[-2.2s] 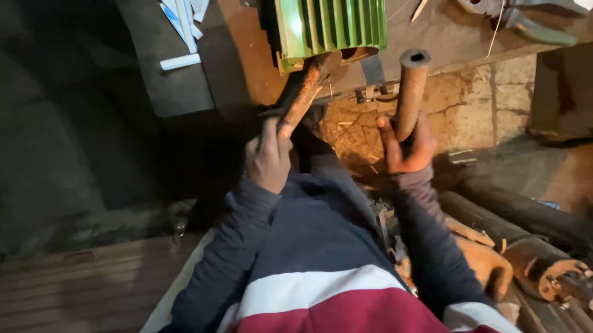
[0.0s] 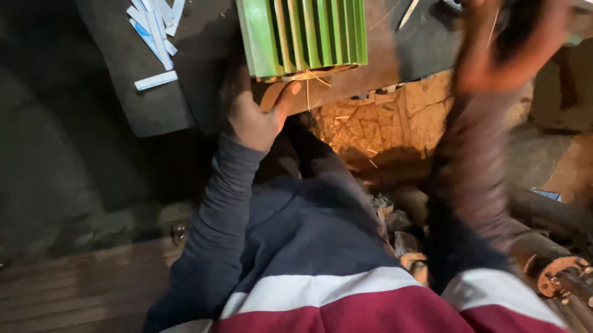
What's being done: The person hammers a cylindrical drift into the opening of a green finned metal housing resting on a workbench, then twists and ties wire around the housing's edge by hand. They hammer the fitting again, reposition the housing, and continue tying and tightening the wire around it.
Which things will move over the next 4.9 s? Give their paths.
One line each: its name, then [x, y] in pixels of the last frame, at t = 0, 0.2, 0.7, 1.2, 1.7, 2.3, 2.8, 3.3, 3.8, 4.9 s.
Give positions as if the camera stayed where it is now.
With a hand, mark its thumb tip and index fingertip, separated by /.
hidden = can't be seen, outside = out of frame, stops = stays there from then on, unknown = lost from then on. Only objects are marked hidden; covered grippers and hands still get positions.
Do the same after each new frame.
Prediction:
green finned metal housing: [303, 33] [303, 34] [299, 31] [302, 30] [301, 45] [295, 42] [291, 47] [292, 40] [287, 47] [295, 48]
left hand: [295, 86]/[269, 67] [292, 80]/[267, 62] [286, 75]/[262, 61] [285, 73]/[266, 60] [281, 80]/[266, 76] [300, 68]/[267, 49] [286, 80]/[257, 61] [280, 91]/[238, 67] [263, 107]/[215, 72] [287, 80]/[265, 62]
right hand: outside [339, 82]/[387, 43] [315, 44]/[369, 17] [302, 77]/[378, 29] [297, 68]/[374, 30] [323, 68]/[356, 28] [320, 66]/[346, 31] [333, 83]/[367, 35] [354, 92]/[367, 82] [302, 92]/[299, 86]

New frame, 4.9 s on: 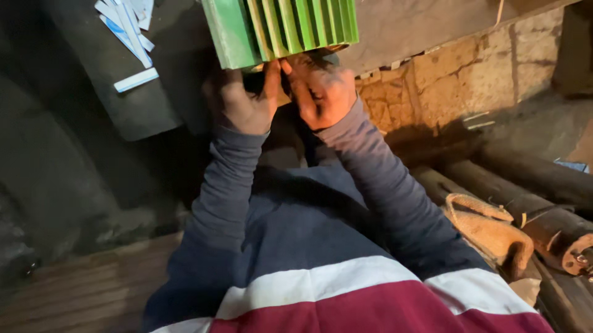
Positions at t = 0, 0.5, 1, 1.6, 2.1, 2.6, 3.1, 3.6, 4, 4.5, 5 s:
green finned metal housing: [281, 28] [282, 21] [276, 18] [264, 17] [259, 7] [254, 5] [255, 6] [261, 23] [254, 21] [248, 33] [274, 32]
thin pale tying wire: [299, 80] [299, 80] [307, 94] [305, 108] [322, 112] [340, 76] [305, 78] [308, 106] [307, 101] [299, 103] [326, 147]
left hand: [276, 64]/[251, 45] [285, 97]/[277, 84] [294, 74]/[300, 49] [294, 80]/[305, 54] [291, 82]/[302, 58] [279, 73]/[281, 55] [281, 88]/[281, 80] [289, 121]/[289, 115] [285, 116]/[284, 114] [286, 114]/[279, 95] [306, 171]/[303, 160]
right hand: [292, 76]/[288, 70] [320, 96]/[325, 94] [310, 119]/[313, 109] [297, 122]/[303, 116] [335, 136]/[322, 155] [423, 107]/[394, 83] [329, 132]/[324, 102] [321, 135]/[318, 129] [324, 125]/[322, 120] [301, 110]/[301, 128] [354, 203]/[351, 205]

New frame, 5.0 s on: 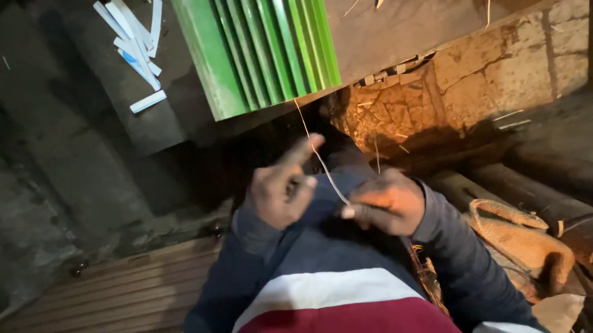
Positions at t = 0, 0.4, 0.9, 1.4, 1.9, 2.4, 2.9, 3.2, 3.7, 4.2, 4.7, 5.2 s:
green finned metal housing: [258, 51] [258, 51] [258, 60] [250, 53] [250, 52] [252, 46] [251, 39] stops
thin pale tying wire: [318, 155] [302, 116] [303, 117] [295, 117] [298, 118] [308, 115] [345, 100] [341, 88] [307, 107] [299, 116] hidden hidden
left hand: [305, 179]/[303, 168] [283, 131]/[278, 112] [283, 108]/[285, 123] [284, 109]/[278, 118] [286, 102]/[278, 108] [285, 107]/[280, 120] [292, 121]/[292, 111] [283, 125]/[290, 116] [280, 108]/[288, 105] [295, 120]/[299, 114] [297, 113]/[305, 101] [296, 86]/[286, 73]
right hand: [351, 209]/[350, 211] [320, 124]/[320, 127] [314, 135]/[317, 137] [303, 136]/[311, 140] [302, 131]/[309, 134] [320, 126]/[326, 130] [418, 122]/[407, 99] [375, 94]/[373, 65] [323, 115]/[324, 118] [515, 64]/[500, 58] outside outside

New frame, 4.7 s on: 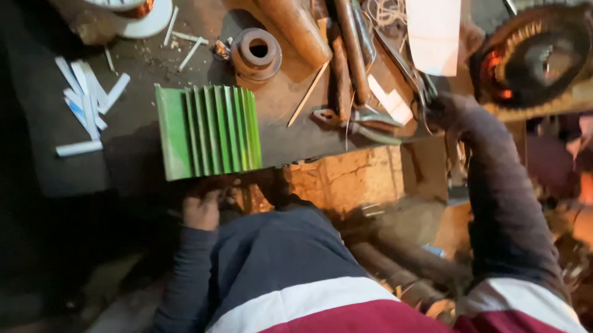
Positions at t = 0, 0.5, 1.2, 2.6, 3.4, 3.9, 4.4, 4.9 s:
thin pale tying wire: hidden hidden [218, 155] [219, 163] hidden hidden hidden [276, 117]
large metal scissors: [412, 81] [450, 125] [295, 160] [288, 153] [377, 118] [395, 83] stops
left hand: [215, 184]/[223, 175] [218, 163]/[212, 152] [223, 164]/[217, 156] [217, 165]/[215, 159] [277, 190]/[282, 190] [338, 161]/[344, 159] [193, 238]/[190, 219] [189, 144]/[167, 120]
right hand: [427, 117]/[432, 104] [440, 176]/[440, 161] [329, 169]/[344, 169] [309, 145]/[324, 155] [404, 152]/[390, 139] [378, 128]/[378, 96] [348, 160]/[348, 163] [268, 130]/[266, 124]

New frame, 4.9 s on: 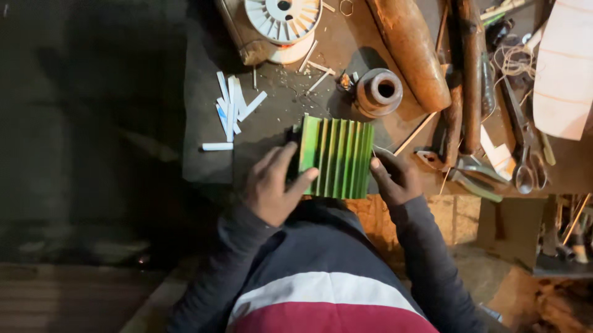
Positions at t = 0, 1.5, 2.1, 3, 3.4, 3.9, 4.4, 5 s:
green finned metal housing: [335, 157] [338, 150] [335, 167] [340, 183] stops
thin pale tying wire: [382, 150] hidden [405, 220] [347, 225] [335, 221] [316, 196] [324, 197] [322, 190]
left hand: [310, 165]/[295, 140] [297, 195]/[273, 163] [303, 201]/[286, 160] [300, 248]/[302, 241] [314, 255]/[321, 243] [313, 249]/[312, 234] [314, 244]/[319, 226] [329, 255]/[336, 241]
right hand: [372, 162]/[368, 154] [366, 179]/[363, 166] [414, 229]/[402, 217] [351, 234]/[355, 226] [340, 232]/[347, 223] [322, 212]/[328, 199] [333, 216]/[338, 209] [325, 211]/[331, 211]

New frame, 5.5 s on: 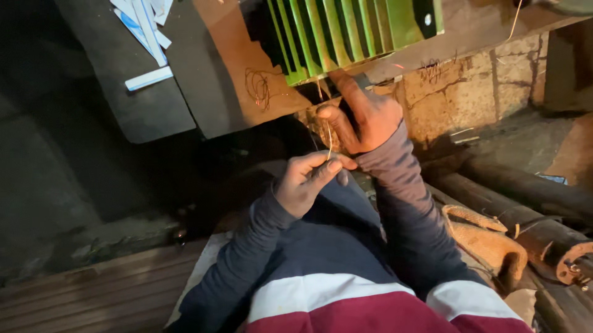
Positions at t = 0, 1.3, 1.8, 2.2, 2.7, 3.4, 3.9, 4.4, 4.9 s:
green finned metal housing: [352, 32] [352, 32] [352, 32] [352, 32] [352, 32] [352, 32] outside outside outside
thin pale tying wire: [330, 143] [304, 101] [289, 107] [295, 106] [294, 106] [303, 104] [305, 90] [311, 94] [318, 90]
left hand: [338, 164]/[352, 166] [292, 130]/[300, 123] [265, 133]/[272, 135] [273, 134]/[280, 130] [272, 135]/[277, 122] [288, 132]/[290, 115] [299, 116]/[304, 103] [306, 117]/[311, 103] [315, 112]/[312, 98]
right hand: [320, 109]/[336, 69] [315, 115]/[332, 71] [316, 119]/[330, 76] [315, 109]/[332, 73] [313, 111]/[332, 71] [358, 85]/[373, 56] [392, 64]/[359, 42] [382, 69]/[359, 56] [348, 104]/[354, 94]

